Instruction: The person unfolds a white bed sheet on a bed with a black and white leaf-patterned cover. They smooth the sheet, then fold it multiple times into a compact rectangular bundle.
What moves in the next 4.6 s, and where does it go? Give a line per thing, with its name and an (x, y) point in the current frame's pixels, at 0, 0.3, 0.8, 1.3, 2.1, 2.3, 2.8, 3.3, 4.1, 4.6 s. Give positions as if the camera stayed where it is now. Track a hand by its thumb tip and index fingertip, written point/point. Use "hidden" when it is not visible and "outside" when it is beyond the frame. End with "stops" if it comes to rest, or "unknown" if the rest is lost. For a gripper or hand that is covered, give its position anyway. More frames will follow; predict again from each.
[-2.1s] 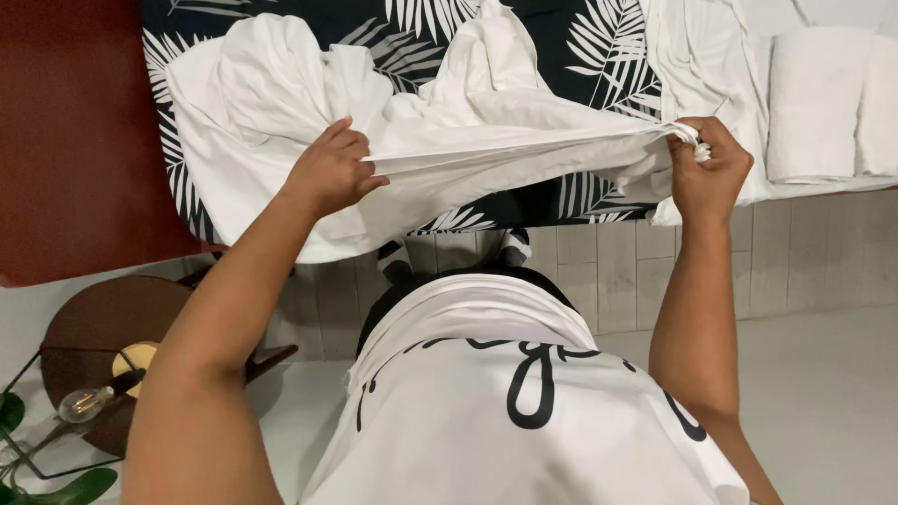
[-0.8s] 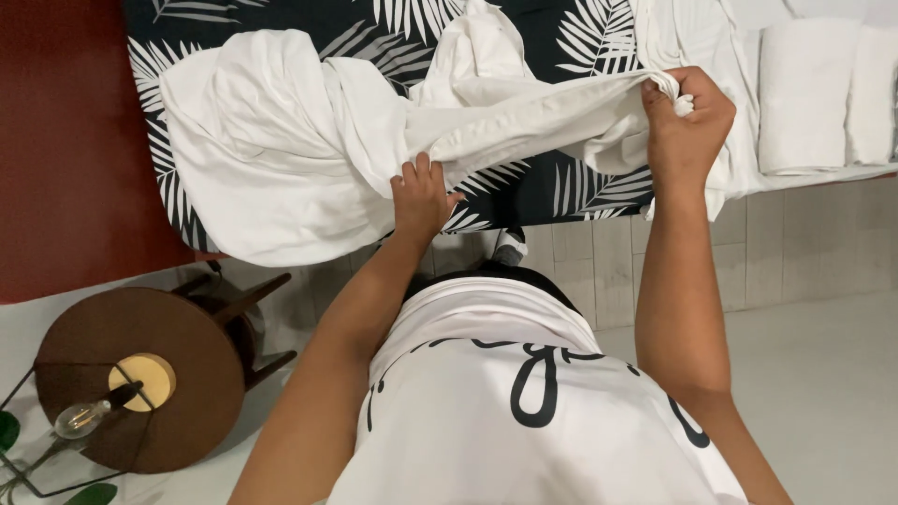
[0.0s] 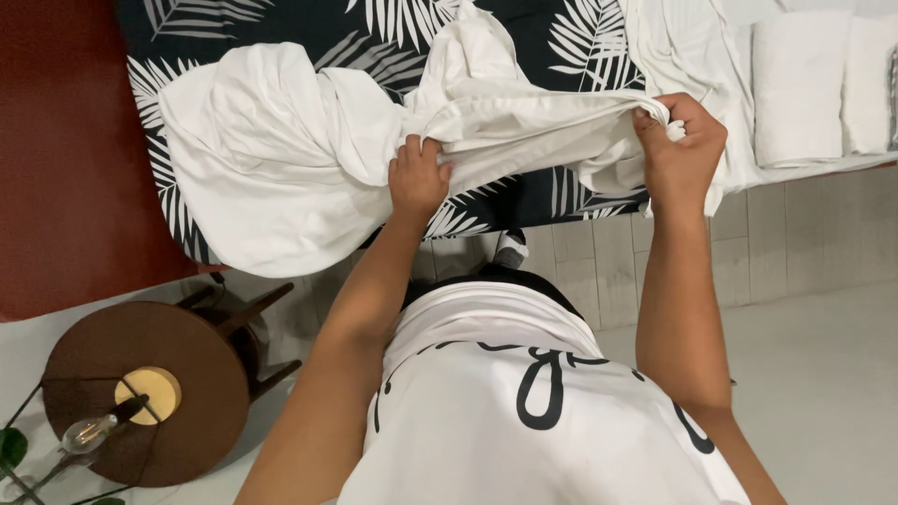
white bed sheet: (396, 133) (402, 127) (411, 139) (410, 150) (415, 144) (416, 142) (426, 126) (451, 133) (420, 141) (410, 148)
left hand: (447, 165)/(438, 151) (451, 159)/(431, 143) (445, 183)/(442, 173) (413, 225)/(417, 216) (384, 164)/(390, 146) (418, 193)/(428, 181) (429, 158)/(428, 148) (434, 139)/(426, 119) (388, 198)/(382, 194) (367, 176)/(370, 165)
right hand: (639, 112)/(643, 115) (649, 115)/(654, 118) (666, 115)/(669, 115) (657, 113)/(656, 104) (659, 100)/(666, 97) (681, 77)/(686, 78) (677, 65)/(681, 71) (664, 91)/(668, 95) (681, 112)/(676, 98) (677, 140)/(671, 129)

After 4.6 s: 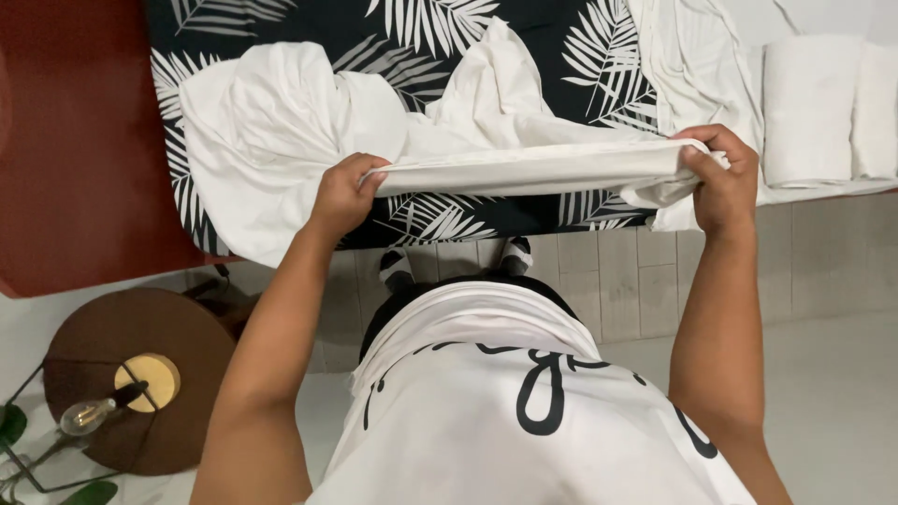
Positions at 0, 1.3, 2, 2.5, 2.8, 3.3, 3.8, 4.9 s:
white bed sheet: (428, 147) (493, 181) (505, 142) (514, 166) (524, 171) (515, 176) (517, 169) (502, 160)
left hand: (384, 172)/(387, 162) (441, 190)/(436, 177) (271, 50)/(268, 38) (334, 156)/(314, 121) (346, 137)/(350, 136) (355, 220)/(366, 202) (395, 197)/(390, 184) (574, 202)/(582, 180)
right hand: (687, 154)/(682, 143) (666, 135)/(666, 136) (745, 32)/(747, 61) (773, 74)/(773, 103) (757, 79)/(755, 99) (736, 87)/(730, 99) (745, 71)/(733, 82) (641, 68)/(659, 88)

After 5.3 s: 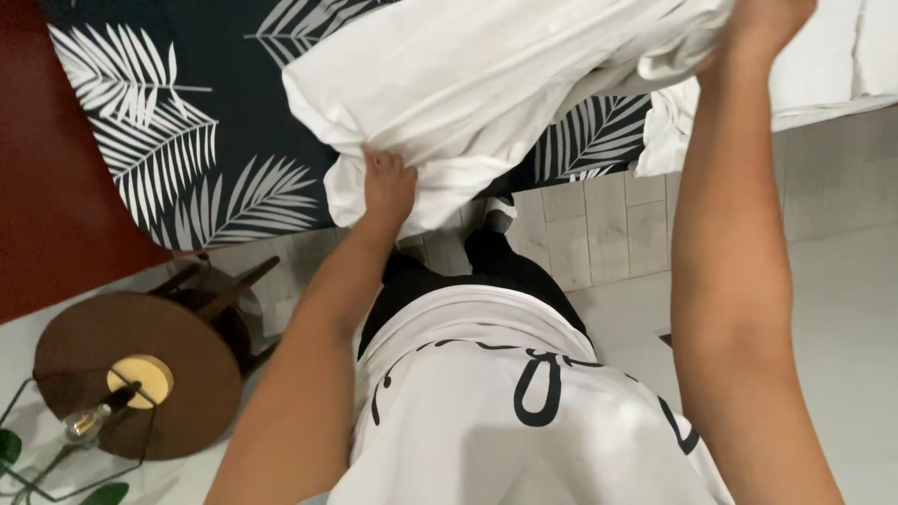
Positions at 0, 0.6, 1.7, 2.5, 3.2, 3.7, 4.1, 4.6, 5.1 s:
white bed sheet: (470, 91) (462, 91) (452, 87) (461, 93) (470, 91) (489, 76) (500, 69) (482, 102) (469, 140)
left hand: (410, 172)/(405, 166) (403, 148)/(397, 126) (437, 197)/(448, 184) (267, 146)/(253, 153) (323, 165)/(317, 155) (403, 47)/(420, 24) (378, 24)/(387, 22) (269, 109)/(259, 85) (226, 143)/(196, 127)
right hand: outside outside outside outside/(721, 11) (771, 40)/(758, 50) (776, 101)/(769, 100) (781, 106)/(774, 109) (782, 75)/(781, 78) (788, 61)/(787, 59)

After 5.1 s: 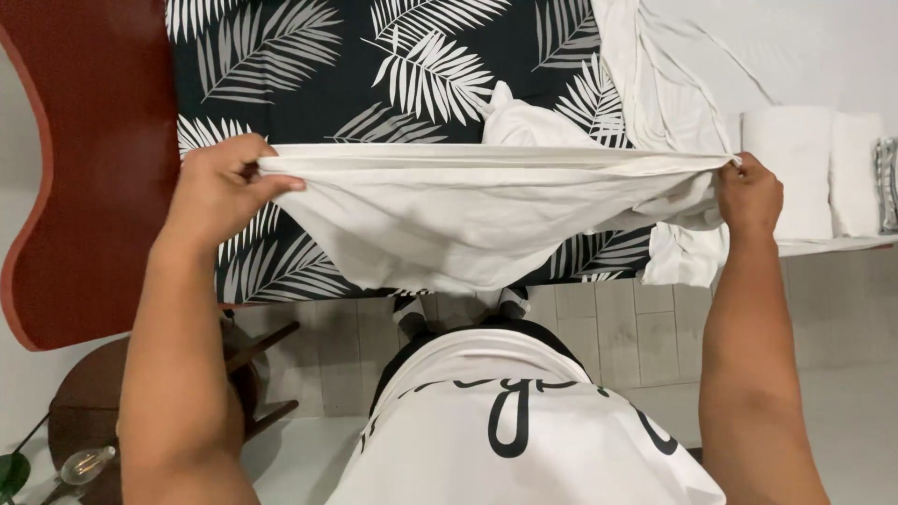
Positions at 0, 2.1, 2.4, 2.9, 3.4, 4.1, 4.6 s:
white bed sheet: (484, 203) (408, 30) (432, 158) (411, 205) (396, 225) (416, 194) (422, 169)
left hand: (301, 189)/(280, 175) (64, 127)/(73, 134) (172, 272)/(172, 266) (164, 324)/(169, 319) (196, 309)/(159, 317) (275, 282)/(252, 268) (265, 209)/(245, 204)
right hand: (728, 165)/(728, 163) (788, 174)/(796, 139) (679, 290)/(657, 264) (669, 305)/(652, 278) (530, 281)/(540, 260) (438, 256)/(443, 232) (343, 183)/(387, 130)

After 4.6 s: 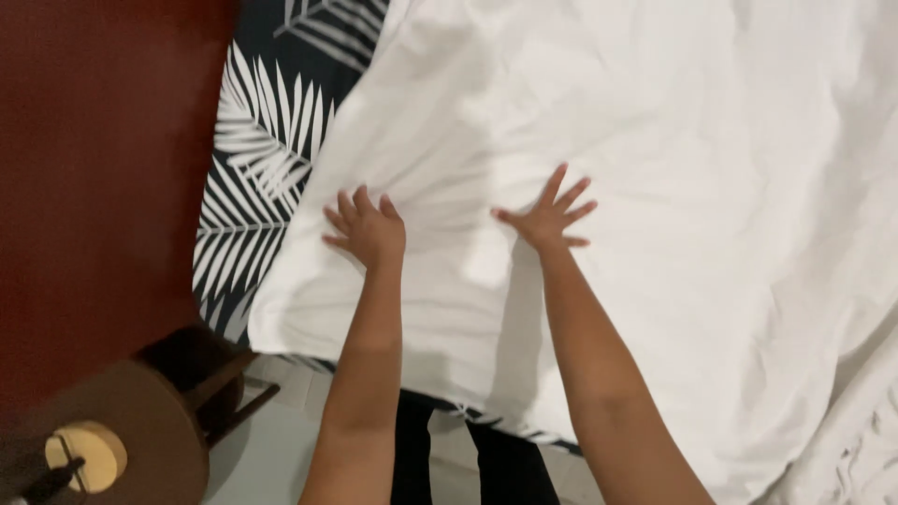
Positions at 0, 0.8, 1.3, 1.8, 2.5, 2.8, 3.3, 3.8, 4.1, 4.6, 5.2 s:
white bed sheet: (596, 224) (635, 156) (651, 161) (648, 144) (644, 134) (637, 152) (627, 172) (620, 168) (572, 214) (502, 266) (480, 308)
left hand: (388, 200)/(366, 186) (528, 7)/outside outside unknown
right hand: (491, 204)/(566, 160) (496, 206)/(587, 167) (505, 197)/(595, 150) (510, 83)/(626, 52) (511, 100)/(623, 77) (523, 103)/(629, 75) (508, 165)/(600, 143) (497, 163)/(592, 139) (494, 173)/(589, 151) (505, 192)/(547, 165) (463, 364)/(478, 334)

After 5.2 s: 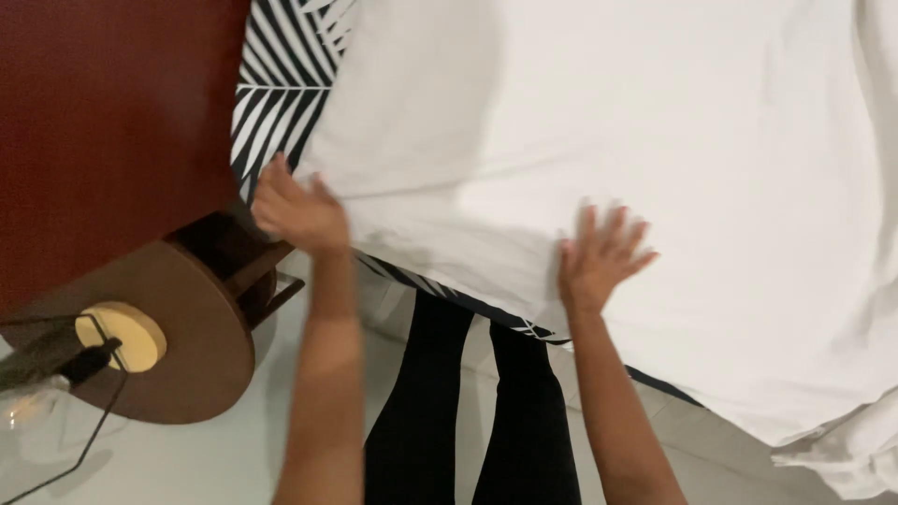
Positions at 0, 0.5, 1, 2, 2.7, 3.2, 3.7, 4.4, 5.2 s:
white bed sheet: (610, 168) (593, 196) (611, 205) (817, 229) outside (888, 306) (847, 248) (768, 210) (719, 167)
left hand: (337, 172)/(313, 161) (449, 196)/(445, 155) (584, 278)/(603, 238) (781, 358)/(816, 352) (831, 404)/(848, 398) outside outside (692, 241)/(688, 208) (814, 230)/(811, 192)
right hand: (561, 237)/(589, 207) (617, 249)/(643, 221) (624, 251)/(649, 223) (784, 428)/(819, 449) (834, 462)/(863, 458) (861, 454)/(867, 457) (793, 421)/(791, 420) (804, 427)/(854, 437) (759, 351)/(800, 349)

